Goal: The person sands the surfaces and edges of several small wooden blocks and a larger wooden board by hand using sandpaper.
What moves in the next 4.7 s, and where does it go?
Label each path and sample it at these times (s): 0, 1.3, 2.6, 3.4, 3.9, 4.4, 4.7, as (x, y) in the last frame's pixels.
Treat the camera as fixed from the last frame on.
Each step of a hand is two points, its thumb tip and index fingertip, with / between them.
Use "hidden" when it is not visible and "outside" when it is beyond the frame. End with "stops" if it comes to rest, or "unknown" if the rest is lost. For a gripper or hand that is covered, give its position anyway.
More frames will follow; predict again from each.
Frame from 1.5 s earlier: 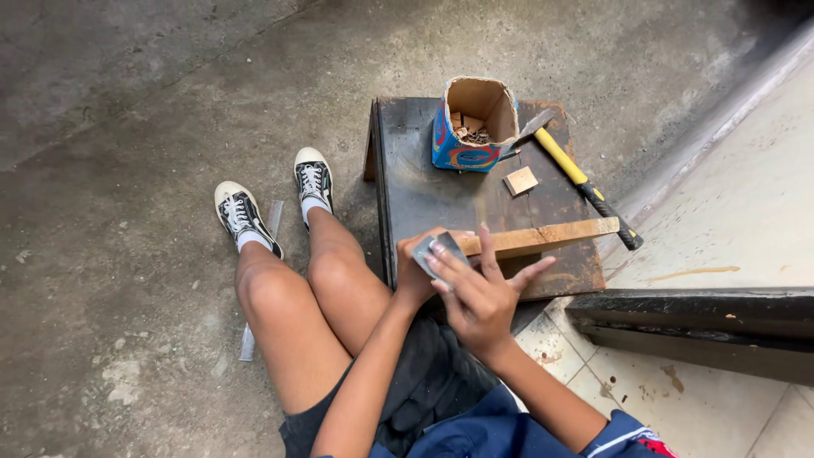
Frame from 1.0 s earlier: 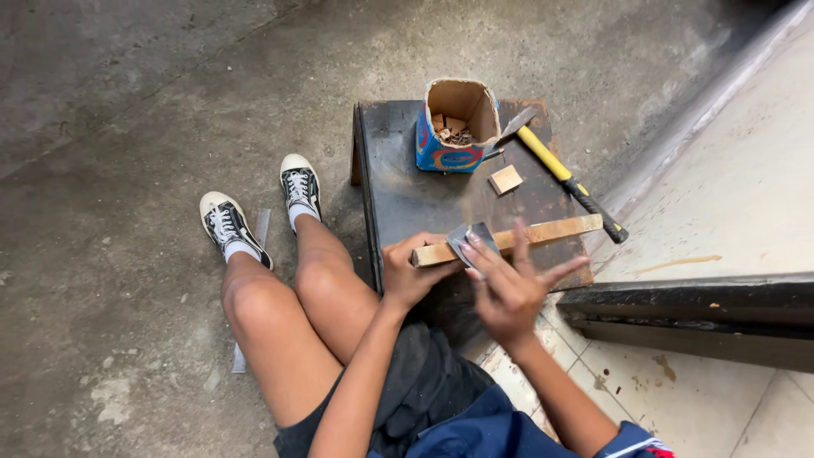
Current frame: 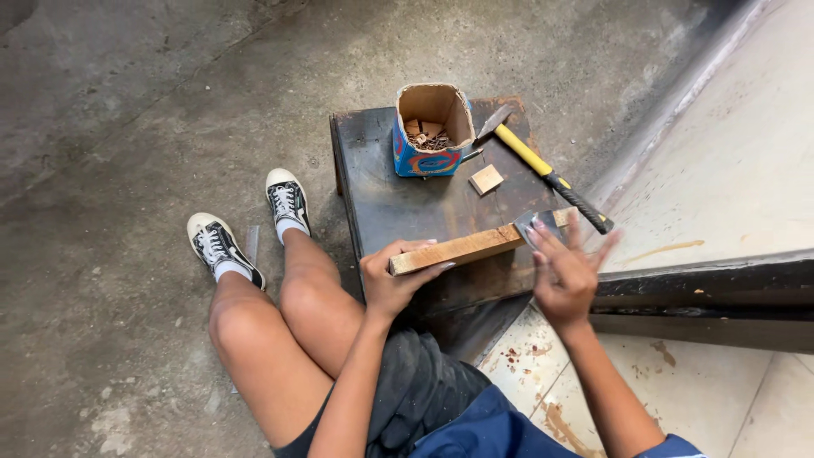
gray sandpaper piece: (539, 230) (525, 229) (549, 211) (414, 256) (447, 251) (535, 220) (521, 231)
right hand: (545, 244)/(547, 257) (527, 241)/(520, 233) (528, 235)/(527, 245) (433, 268)/(430, 264) (459, 261)/(455, 263) (546, 235)/(542, 240) (527, 242)/(526, 246)

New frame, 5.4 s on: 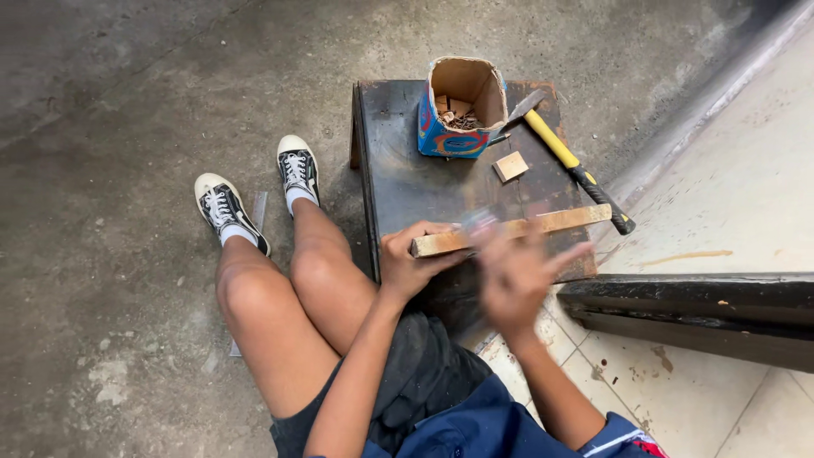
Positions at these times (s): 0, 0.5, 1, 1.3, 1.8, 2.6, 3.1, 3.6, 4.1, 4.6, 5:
gray sandpaper piece: (478, 226) (447, 236) (579, 207) (545, 221) (469, 231) (547, 218) (568, 218) (461, 249) (448, 249) (548, 220) (604, 201)
right hand: (494, 247)/(482, 246) (468, 252)/(465, 264) (584, 228)/(571, 222) (558, 235)/(558, 243) (490, 244)/(483, 250) (557, 235)/(552, 226) (571, 229)/(571, 244) (481, 258)/(478, 245) (468, 263)/(463, 252) (559, 230)/(558, 235) (579, 224)/(570, 229)

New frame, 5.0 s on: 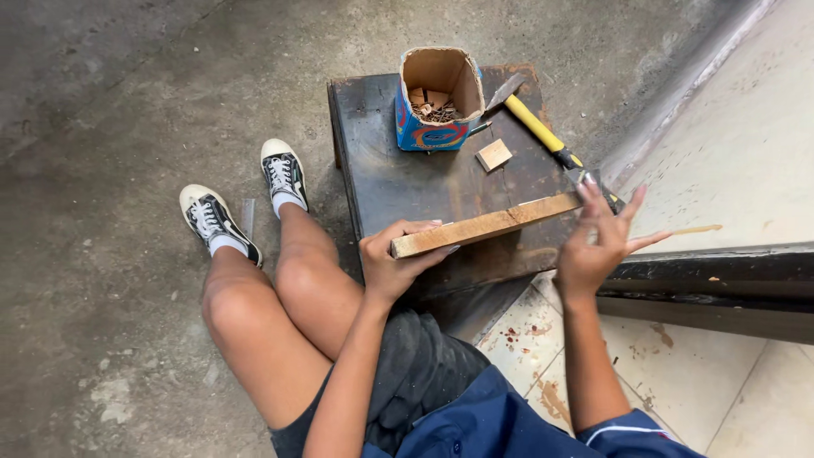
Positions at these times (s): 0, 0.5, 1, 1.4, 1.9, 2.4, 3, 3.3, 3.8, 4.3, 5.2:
gray sandpaper piece: (586, 186) (464, 202) (524, 186) (530, 211) (473, 238) (401, 256) (583, 183) (583, 186) (440, 216) (517, 203) (417, 250)
right hand: (563, 211)/(554, 217) (459, 242)/(448, 240) (512, 224)/(509, 232) (539, 229)/(534, 216) (484, 250)/(489, 254) (427, 267)/(426, 258) (567, 211)/(562, 227) (569, 212)/(565, 206) (440, 250)/(433, 234) (523, 226)/(517, 209) (423, 278)/(418, 263)

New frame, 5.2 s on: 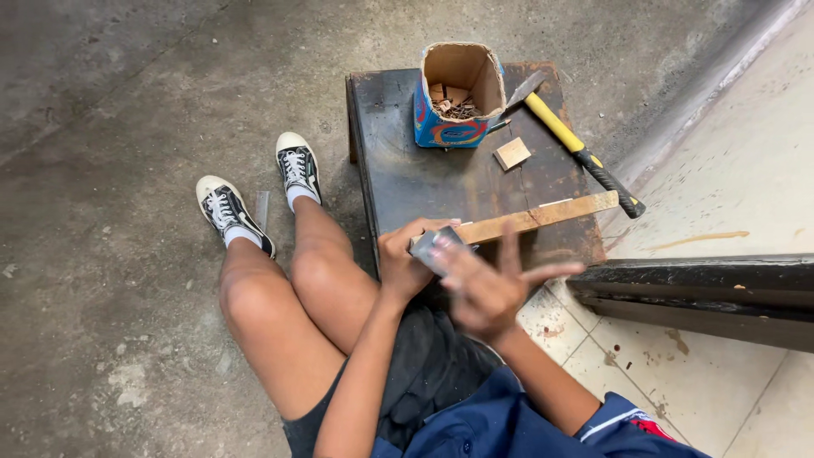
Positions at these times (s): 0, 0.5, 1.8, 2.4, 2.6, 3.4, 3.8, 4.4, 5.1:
gray sandpaper piece: (438, 249) (566, 200) (465, 220) (619, 189) (592, 189) (452, 244) (585, 195) (550, 205) (495, 195)
right hand: (443, 277)/(438, 262) (560, 229)/(548, 231) (460, 265)/(453, 260) (594, 216)/(584, 230) (577, 219)/(571, 217) (482, 251)/(480, 253) (596, 217)/(585, 239) (567, 228)/(592, 215) (478, 235)/(476, 244)

